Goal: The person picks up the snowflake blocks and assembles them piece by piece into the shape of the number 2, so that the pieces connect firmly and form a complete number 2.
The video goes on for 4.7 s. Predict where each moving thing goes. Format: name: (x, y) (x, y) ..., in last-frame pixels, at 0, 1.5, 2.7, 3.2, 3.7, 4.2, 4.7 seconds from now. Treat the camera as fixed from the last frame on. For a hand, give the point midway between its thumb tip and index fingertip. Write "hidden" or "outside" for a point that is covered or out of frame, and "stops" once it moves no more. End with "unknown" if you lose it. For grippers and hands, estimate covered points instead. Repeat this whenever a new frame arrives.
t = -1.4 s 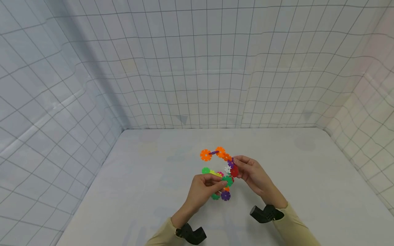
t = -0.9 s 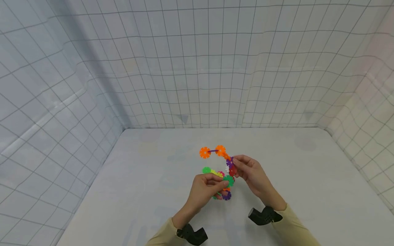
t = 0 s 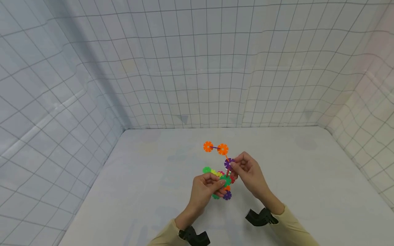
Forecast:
multicolored snowflake block chain: (229, 163) (217, 156) (229, 145) (232, 138) (233, 140) stops
green snowflake block: (226, 181) (218, 172) (234, 160) (237, 154) (242, 154) (244, 156) (245, 156)
orange snowflake block: (208, 146) (191, 152) (202, 149) (204, 142) (209, 139) (210, 142) (212, 142)
left hand: (218, 181) (212, 174) (215, 190) (213, 192) stops
right hand: (226, 164) (216, 172) (230, 159) (234, 152) (238, 153) stops

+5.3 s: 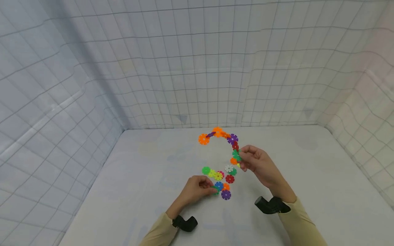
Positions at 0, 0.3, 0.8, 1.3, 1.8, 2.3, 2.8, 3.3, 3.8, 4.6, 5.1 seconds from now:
multicolored snowflake block chain: (233, 139) (230, 141) (224, 146) (225, 146) (223, 145) (220, 148) (223, 145) (222, 149) stops
green snowflake block: (237, 155) (233, 157) (229, 162) (235, 160) (229, 161) (226, 163) (225, 162) (224, 164) stops
green snowflake block: (216, 189) (222, 173) (221, 167) (222, 168) (221, 167) (219, 167) (220, 168) (219, 170) stops
orange snowflake block: (204, 139) (203, 141) (196, 150) (202, 151) (195, 151) (195, 154) (198, 146) (199, 148) (197, 150) (198, 150) (204, 169)
left hand: (209, 189) (215, 175) (213, 169) (214, 171) (213, 170) (211, 170) (213, 171) (213, 173) stops
right hand: (233, 156) (230, 157) (226, 161) (231, 158) (225, 159) (222, 162) (222, 162) (221, 165) stops

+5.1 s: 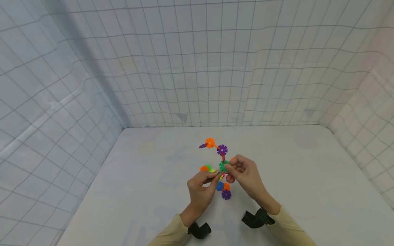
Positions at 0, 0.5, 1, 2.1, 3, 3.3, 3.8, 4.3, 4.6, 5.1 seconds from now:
multicolored snowflake block chain: (222, 150) (224, 147) (226, 147) (226, 148) (226, 152) (224, 154) (234, 176) (241, 178) stops
green snowflake block: (224, 166) (226, 163) (227, 163) (229, 163) (232, 168) (229, 169) (236, 190) (243, 192) stops
green snowflake block: (220, 172) (221, 170) (221, 168) (225, 170) (230, 175) (226, 176) (231, 196) (237, 197) stops
orange snowflake block: (204, 169) (203, 169) (201, 169) (202, 157) (200, 156) (202, 159) (211, 168) (214, 165) stops
left hand: (214, 174) (213, 173) (205, 167) (196, 156) (196, 153) (196, 154) (208, 163) (208, 162) (208, 162) (209, 165)

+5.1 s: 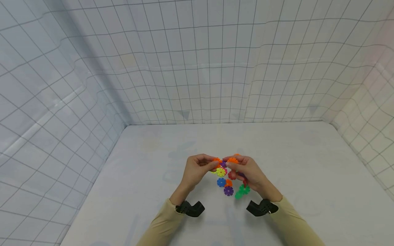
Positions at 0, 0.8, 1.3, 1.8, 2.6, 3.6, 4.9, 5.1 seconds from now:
multicolored snowflake block chain: (241, 174) (238, 171) (226, 149) (223, 144) (228, 139) (232, 137) stops
green snowflake block: (245, 189) (239, 184) (231, 164) (229, 159) (235, 154) (236, 152) stops
green snowflake block: (239, 195) (233, 190) (230, 177) (227, 166) (232, 160) stops
orange snowflake block: (217, 162) (213, 159) (199, 149) (197, 147) (202, 144) (206, 140) stops
light green snowflake block: (208, 166) (208, 166) (208, 166) (208, 166) (208, 166) (208, 166) (230, 169) (229, 169)
left hand: (211, 162) (206, 157) (192, 148) (190, 146) (193, 147) (204, 166) (221, 170) (221, 170)
right hand: (219, 162) (221, 158) (219, 169) (223, 163) (230, 155) (232, 154) stops

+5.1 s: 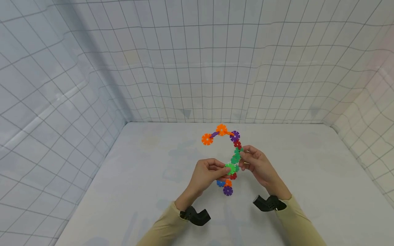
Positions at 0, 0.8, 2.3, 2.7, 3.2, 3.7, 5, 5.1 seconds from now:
orange snowflake block: (207, 139) (205, 138) (203, 142) (205, 139) (212, 129) (212, 128) (210, 129) (209, 130)
light green snowflake block: (230, 169) (228, 168) (228, 170) (227, 169) (228, 166) (226, 162) stops
left hand: (222, 170) (219, 167) (220, 169) (219, 167) (221, 164) stops

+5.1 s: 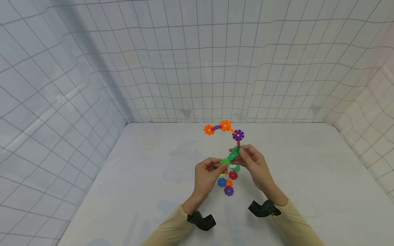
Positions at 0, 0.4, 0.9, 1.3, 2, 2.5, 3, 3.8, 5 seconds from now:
orange snowflake block: (209, 130) (213, 127) (209, 133) (208, 134) (204, 140) (212, 131) (213, 130) (208, 132) (215, 128)
right hand: (231, 152) (228, 155) (226, 160) (226, 162) (224, 163) (230, 158) (228, 158) (225, 161) (228, 159)

